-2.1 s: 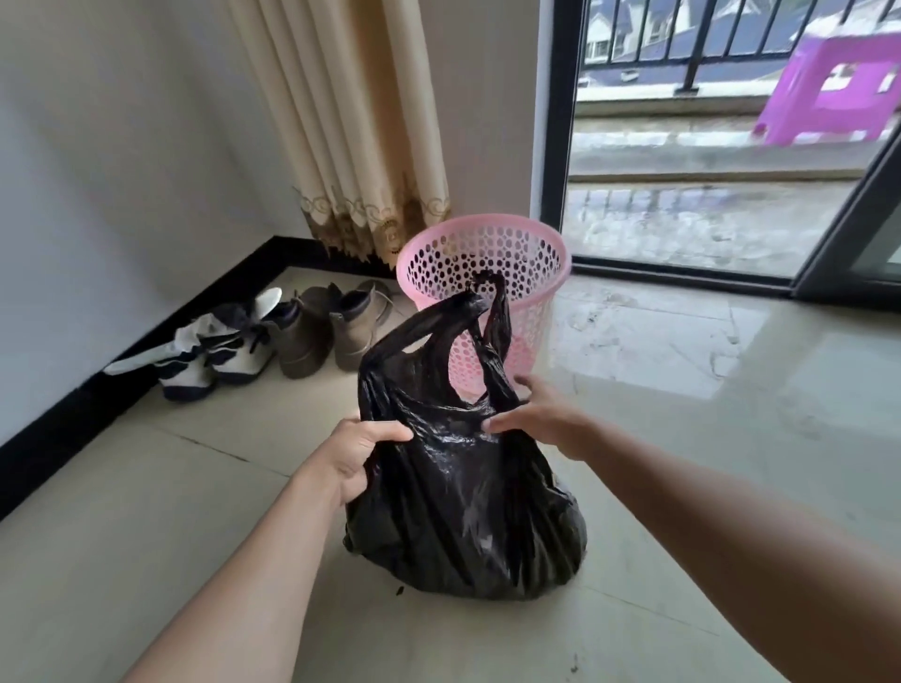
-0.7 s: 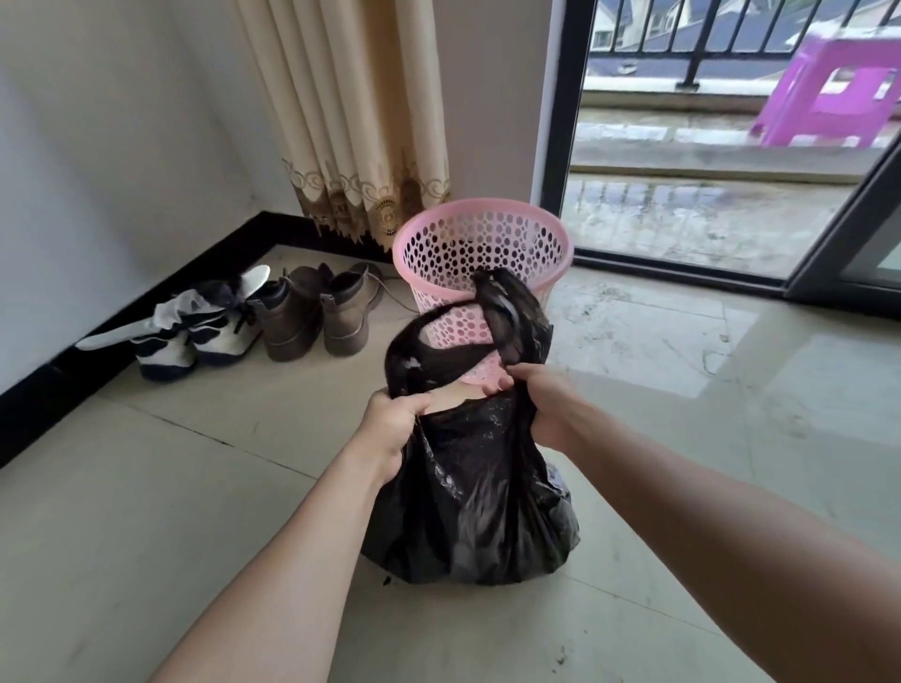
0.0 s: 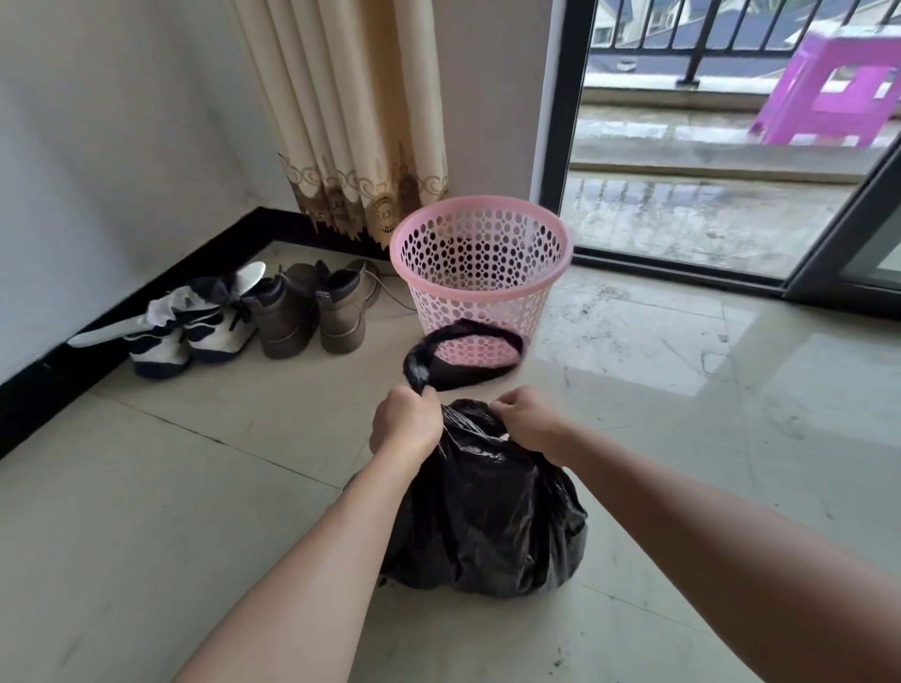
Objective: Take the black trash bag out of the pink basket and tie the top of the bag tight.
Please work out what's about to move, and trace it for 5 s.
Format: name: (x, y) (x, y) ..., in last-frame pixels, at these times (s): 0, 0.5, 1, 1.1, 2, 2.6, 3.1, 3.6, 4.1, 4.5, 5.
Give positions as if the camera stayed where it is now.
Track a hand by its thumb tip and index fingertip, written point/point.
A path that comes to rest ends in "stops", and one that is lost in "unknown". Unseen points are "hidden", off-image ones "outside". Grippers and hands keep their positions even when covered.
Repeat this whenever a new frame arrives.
black trash bag: (481, 504) (473, 518) (477, 522) (475, 516) (472, 509) (463, 473) (462, 458) (461, 466) (475, 493) (471, 506) (466, 525)
left hand: (422, 386)/(413, 407) (434, 412)/(437, 412) (467, 453)/(472, 449) (458, 441)/(470, 425) (426, 430)/(431, 411) (379, 401)/(361, 392) (446, 434)/(407, 465) (426, 431)/(410, 457) (409, 426)/(413, 423) (383, 327)/(398, 321) (407, 412)/(408, 396)
right hand: (487, 398)/(490, 421) (471, 342)/(464, 383) (504, 368)/(502, 377) (500, 369)/(500, 379) (465, 385)/(465, 392) (567, 340)/(561, 345) (511, 349)/(495, 385) (532, 341)/(521, 378) (474, 397)/(489, 412) (437, 431)/(479, 436) (432, 434)/(441, 449)

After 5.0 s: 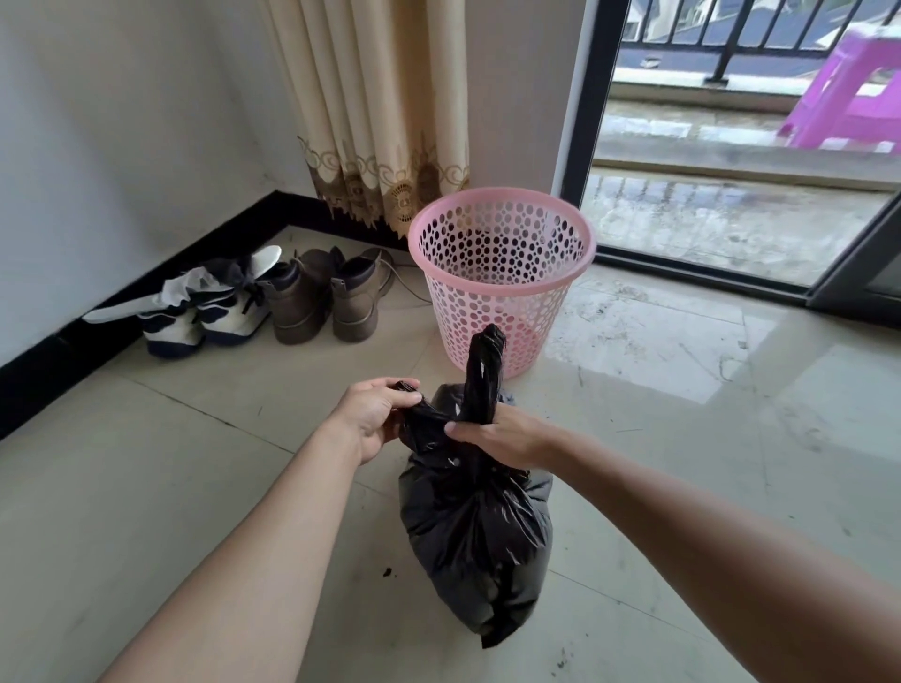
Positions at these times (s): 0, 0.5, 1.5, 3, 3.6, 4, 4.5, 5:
black trash bag: (476, 521) (456, 510) (448, 511) (483, 550) (481, 539) (471, 543) (468, 538) (499, 537)
left hand: (420, 404)/(422, 388) (392, 378)/(386, 394) (441, 437)/(445, 439) (492, 451)/(499, 439) (482, 428)/(491, 421) (459, 445)/(460, 440) (472, 434)/(469, 436) (484, 442)/(479, 436)
right hand: (445, 428)/(453, 443) (496, 389)/(493, 402) (476, 440)/(478, 431) (536, 393)/(532, 413) (520, 412)/(507, 429) (513, 415)/(502, 441) (522, 393)/(530, 413) (534, 382)/(534, 389)

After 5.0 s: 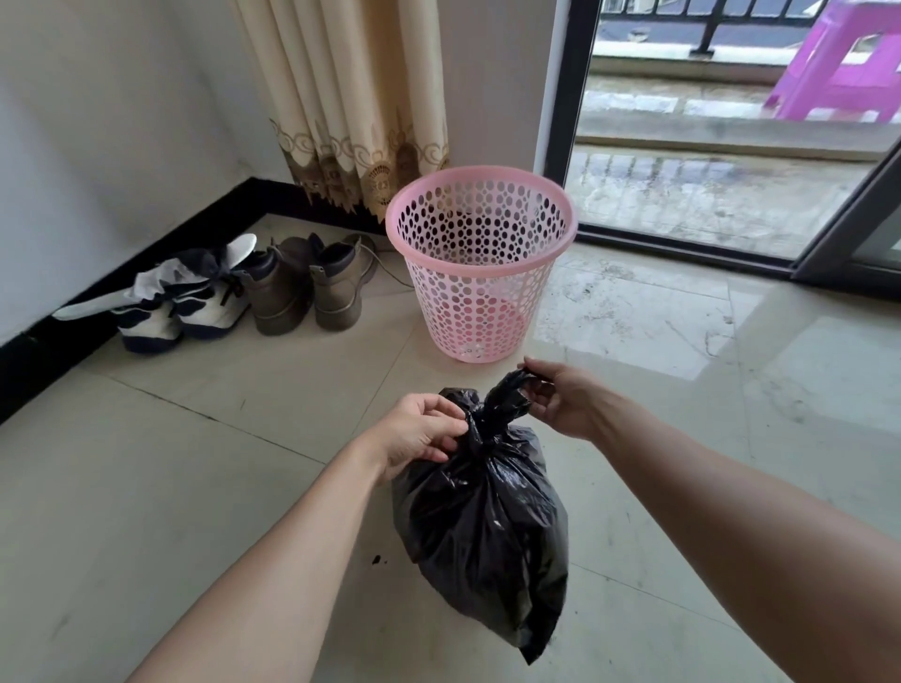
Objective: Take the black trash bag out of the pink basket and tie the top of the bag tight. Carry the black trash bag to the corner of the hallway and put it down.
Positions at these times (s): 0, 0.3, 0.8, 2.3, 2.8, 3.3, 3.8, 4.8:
black trash bag: (484, 521) (482, 525) (478, 525) (469, 418) hidden hidden hidden hidden
left hand: (467, 427)/(462, 421) (460, 424)/(457, 425) (465, 428)/(466, 430) (322, 568)/(332, 583) unknown
right hand: (517, 364)/(517, 371) (507, 372)/(506, 381) (512, 361)/(516, 367) (555, 454)/(558, 459) unknown

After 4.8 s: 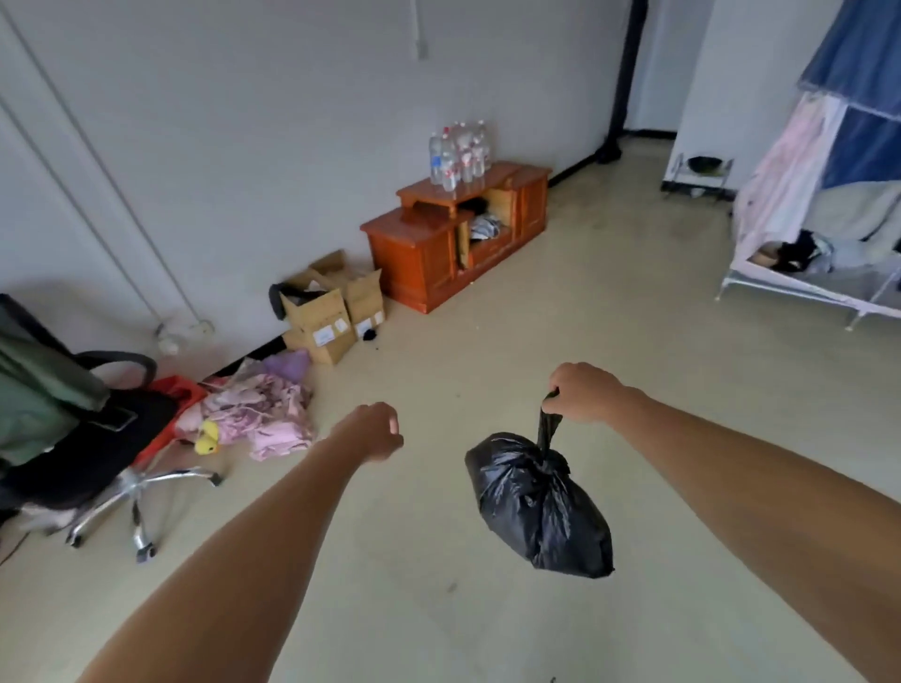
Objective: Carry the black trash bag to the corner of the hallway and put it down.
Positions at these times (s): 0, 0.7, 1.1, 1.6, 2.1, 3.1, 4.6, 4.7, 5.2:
black trash bag: (539, 504) (603, 274) (610, 212) (639, 176) (638, 150) (650, 108) (655, 87) stops
left hand: (398, 439)/(394, 437) (525, 243)/(522, 245) (558, 181)/(555, 183) (592, 149)/(589, 151) (595, 129)/(593, 132) (618, 98)/(616, 100) (633, 81)/(631, 83) stops
right hand: (558, 406)/(572, 400) (618, 237)/(627, 227) (629, 185)/(639, 179) (645, 152)/(653, 151) (645, 132)/(650, 131) (653, 98)/(656, 100) (658, 84)/(662, 80) stops

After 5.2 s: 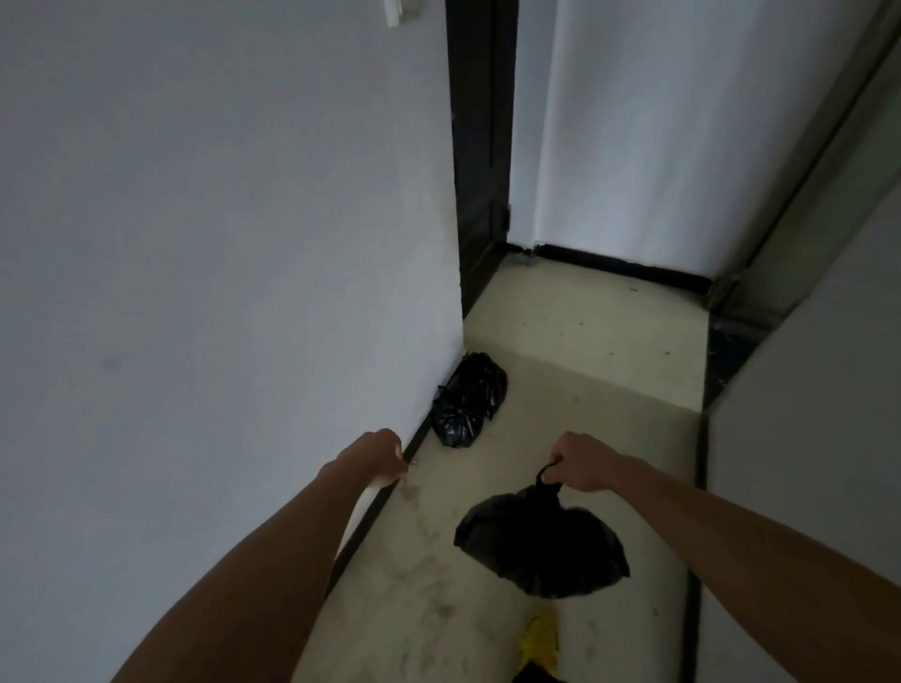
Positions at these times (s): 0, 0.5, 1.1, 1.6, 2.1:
black trash bag: (542, 542) (509, 359) (456, 362) (434, 412) (427, 429)
left hand: (404, 469)/(398, 467) (425, 357)/(418, 361) (412, 359)/(411, 366) (414, 427)/(412, 431) (392, 432)/(391, 435)
right hand: (547, 486)/(569, 484) (517, 354)/(531, 340) (471, 357)/(480, 348) (443, 412)/(448, 415) (440, 421)/(440, 418)

